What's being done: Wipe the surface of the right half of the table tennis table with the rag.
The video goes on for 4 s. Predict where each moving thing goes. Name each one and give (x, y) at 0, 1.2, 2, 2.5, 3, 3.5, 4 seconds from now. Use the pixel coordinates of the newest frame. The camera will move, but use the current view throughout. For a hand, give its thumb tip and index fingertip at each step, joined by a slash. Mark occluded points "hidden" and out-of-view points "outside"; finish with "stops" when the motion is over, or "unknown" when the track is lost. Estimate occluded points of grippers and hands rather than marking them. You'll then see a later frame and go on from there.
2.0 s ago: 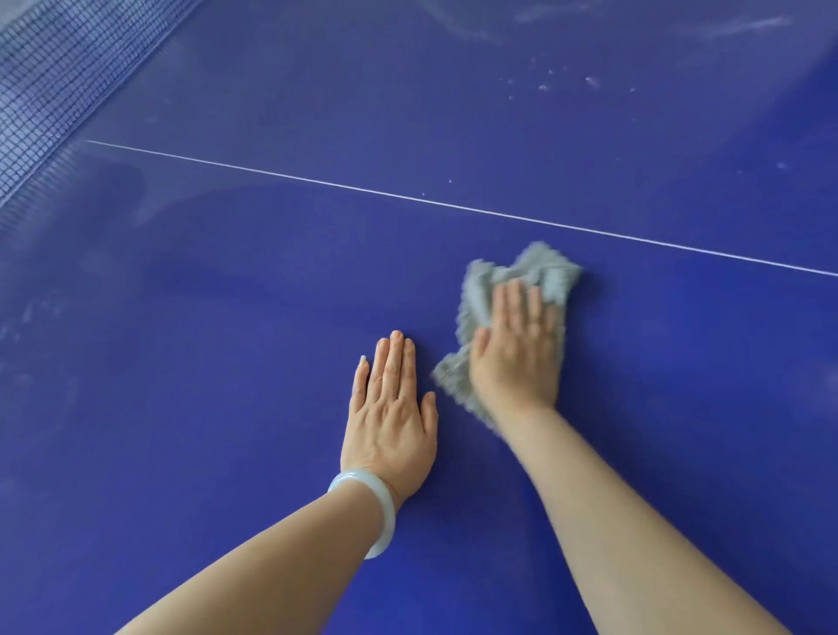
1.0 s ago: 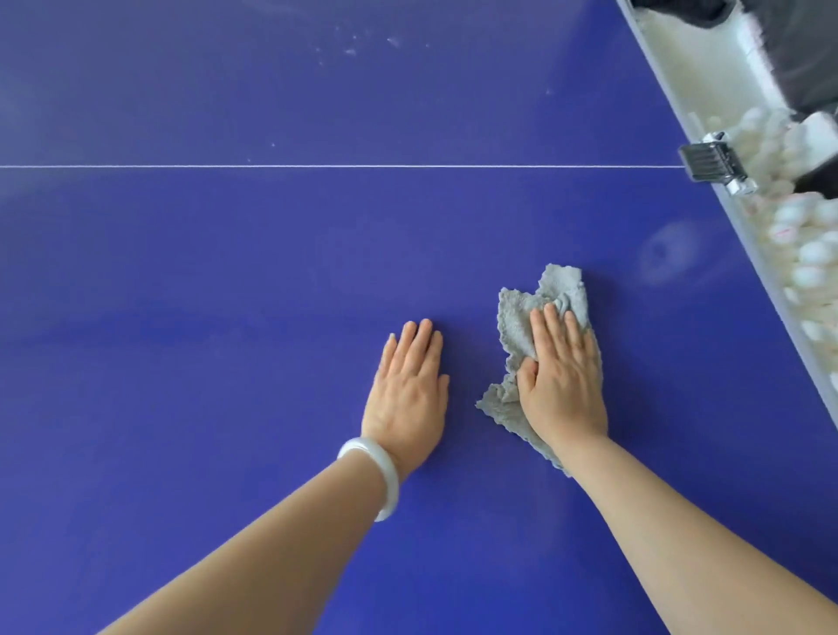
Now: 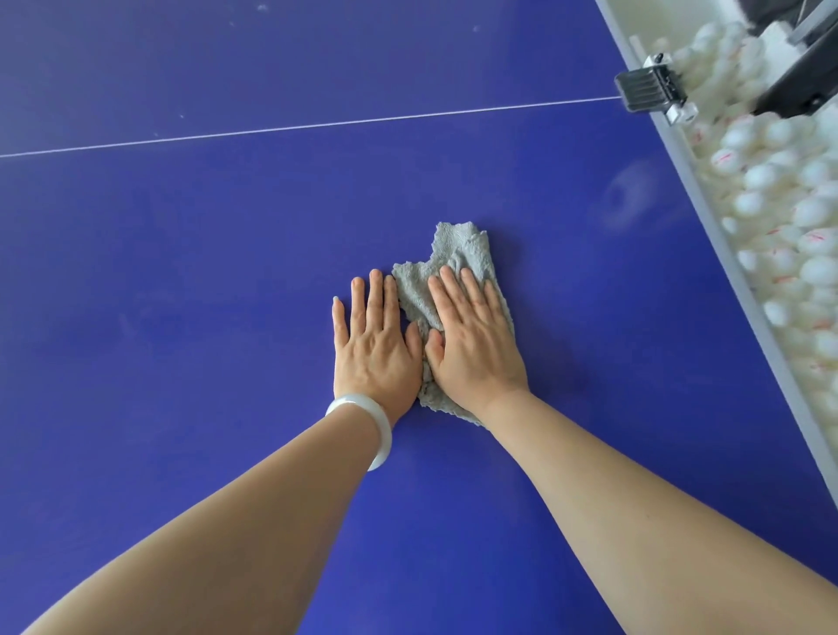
grey rag: (456, 321) (516, 219) (495, 211) (511, 252) (579, 249) (607, 241) (619, 218)
left hand: (408, 323)/(381, 278) (413, 258)/(395, 217) (415, 256)/(395, 215) (454, 281)/(448, 241) (506, 259)/(497, 218) stops
right hand: (438, 325)/(442, 276) (512, 187)/(504, 159) (482, 202)/(478, 167) (494, 244)/(500, 205) (564, 237)/(582, 197) (593, 224)/(637, 201) (606, 206)/(631, 177)

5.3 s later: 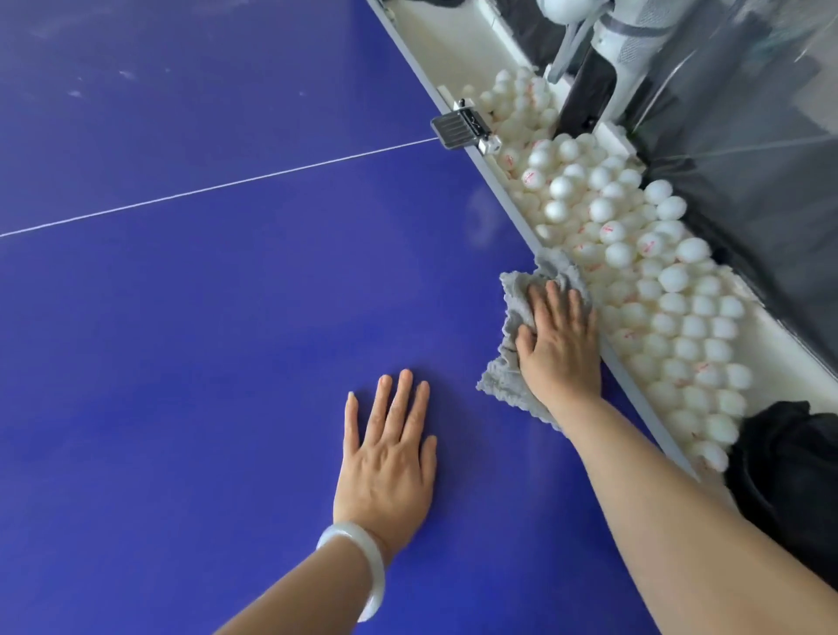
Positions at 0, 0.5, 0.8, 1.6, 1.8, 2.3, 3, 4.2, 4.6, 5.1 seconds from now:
grey rag: (540, 340) (562, 397) (585, 466) (497, 492) (564, 523) (478, 556) outside (447, 630) (486, 574) outside
left hand: (425, 435)/(416, 388) (428, 435)/(418, 381) (429, 433)/(419, 381) (429, 435)/(419, 380) (423, 431)/(417, 380) (411, 472)/(407, 419) outside/(374, 554) outside/(193, 582) outside/(192, 579) outside/(159, 604)
right hand: (525, 328)/(539, 290) (547, 388)/(567, 348) (570, 464)/(560, 411) (481, 499)/(495, 438) (554, 524)/(544, 464) (460, 568)/(461, 502) outside/(535, 574) (428, 620)/(471, 563) (473, 567)/(485, 505) outside

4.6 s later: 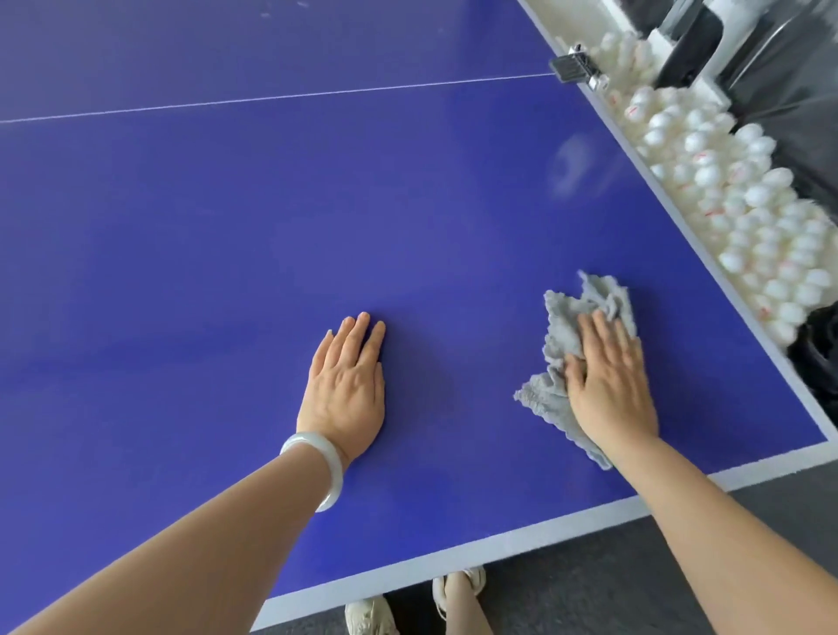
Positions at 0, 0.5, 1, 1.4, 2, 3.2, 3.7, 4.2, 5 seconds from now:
grey rag: (583, 367) (398, 420) (397, 411) (283, 397) (308, 383) (256, 398) (256, 398) (229, 442) outside
left hand: (369, 363)/(372, 323) (333, 365)/(355, 326) (439, 387)/(438, 340) (317, 358)/(292, 319) (338, 346)/(323, 307) (153, 378)/(139, 347) (153, 380)/(138, 345) (152, 383)/(138, 344) outside
right hand: (574, 359)/(587, 320) (411, 399)/(402, 362) (492, 350)/(514, 312) (480, 349)/(513, 310) (489, 344)/(513, 309) (495, 347)/(513, 310) (325, 346)/(332, 302) (224, 441)/(220, 405) outside

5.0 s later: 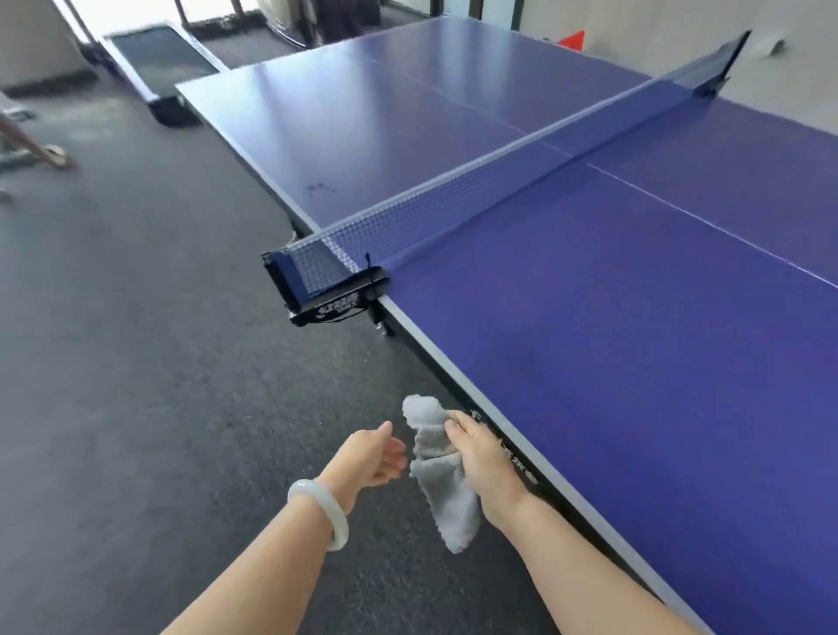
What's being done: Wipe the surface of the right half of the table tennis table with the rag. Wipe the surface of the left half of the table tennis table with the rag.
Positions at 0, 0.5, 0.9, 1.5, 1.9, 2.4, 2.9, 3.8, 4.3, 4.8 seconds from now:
grey rag: (443, 471) (252, 362) (201, 261) (247, 182) (315, 164) (343, 159) (347, 168) (362, 195) (370, 221) (381, 243)
left hand: (390, 422)/(405, 452) (238, 346)/(252, 340) (192, 262)/(206, 254) (255, 186)/(255, 192) (313, 164)/(318, 176) (336, 152)/(340, 156) (350, 135)/(348, 135) (357, 166)/(375, 172) (377, 174)/(393, 170) (397, 179)/(412, 172)
right hand: (445, 422)/(424, 417) (260, 352)/(241, 347) (198, 256)/(189, 252) (221, 182)/(247, 185) (304, 161)/(314, 172) (341, 173)/(339, 168) (368, 186)/(369, 194) (344, 204)/(350, 208) (381, 205)/(400, 202) (402, 223)/(427, 231)

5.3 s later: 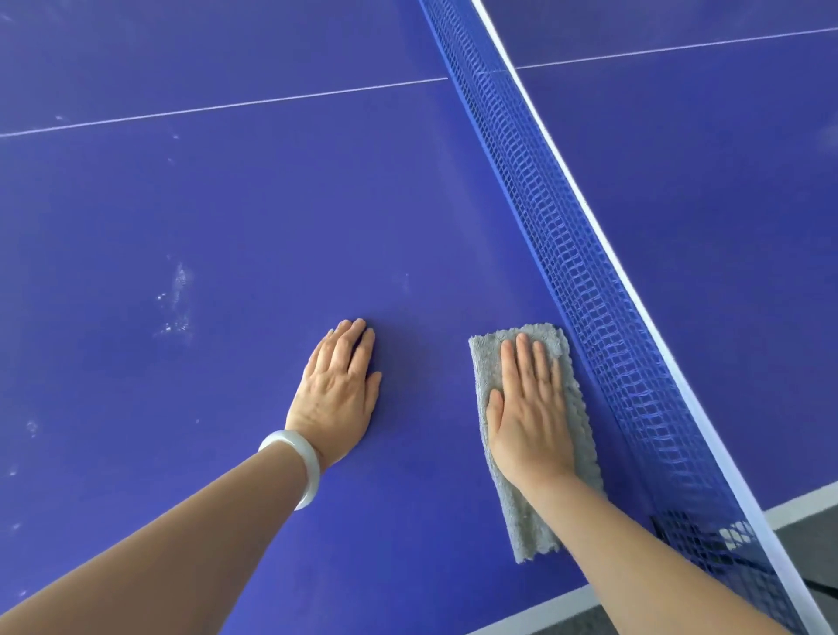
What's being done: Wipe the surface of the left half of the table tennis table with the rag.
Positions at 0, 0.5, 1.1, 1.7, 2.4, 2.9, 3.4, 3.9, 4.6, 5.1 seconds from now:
grey rag: (534, 439) (505, 338) (487, 270) (479, 268) (444, 171) (425, 179) (447, 239) (477, 296) (455, 317) (441, 415)
left hand: (369, 374)/(361, 340) (332, 321)/(318, 286) (330, 326)/(319, 287) (319, 256)/(300, 222) (318, 251)/(301, 221) (318, 251)/(302, 219) (315, 248)/(301, 216) (317, 251)/(299, 213) (331, 341)/(314, 301) (328, 342)/(313, 299)
right hand: (501, 390)/(515, 343) (471, 301)/(476, 262) (462, 227)/(484, 196) (444, 230)/(460, 194) (409, 149)/(398, 120) (390, 163)/(370, 136) (408, 217)/(395, 184) (438, 271)/(427, 235) (417, 281)/(423, 242) (404, 371)/(416, 325)

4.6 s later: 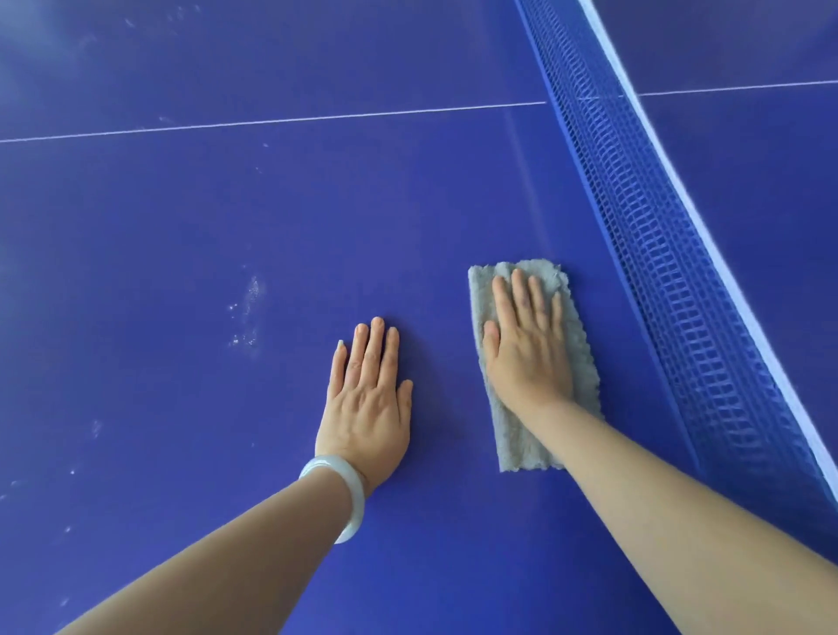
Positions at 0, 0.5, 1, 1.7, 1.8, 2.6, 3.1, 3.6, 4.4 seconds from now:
grey rag: (534, 367) (512, 479) (502, 481) (474, 507) (484, 503) (483, 567) outside (439, 625) (327, 611)
left hand: (400, 378)/(384, 330) (395, 378)/(384, 329) (388, 426)/(380, 372) (386, 426)/(381, 373) (384, 428)/(379, 375) (379, 436)/(387, 390) (391, 457)/(390, 403) (372, 445)/(390, 403) (361, 558)/(348, 485)
right hand: (497, 322)/(507, 279) (475, 422)/(492, 371) (465, 428)/(484, 376) (436, 457)/(451, 400) (445, 454)/(461, 397) (454, 510)/(457, 445) (488, 575)/(494, 506) (393, 552)/(421, 483) (475, 459)/(506, 407)

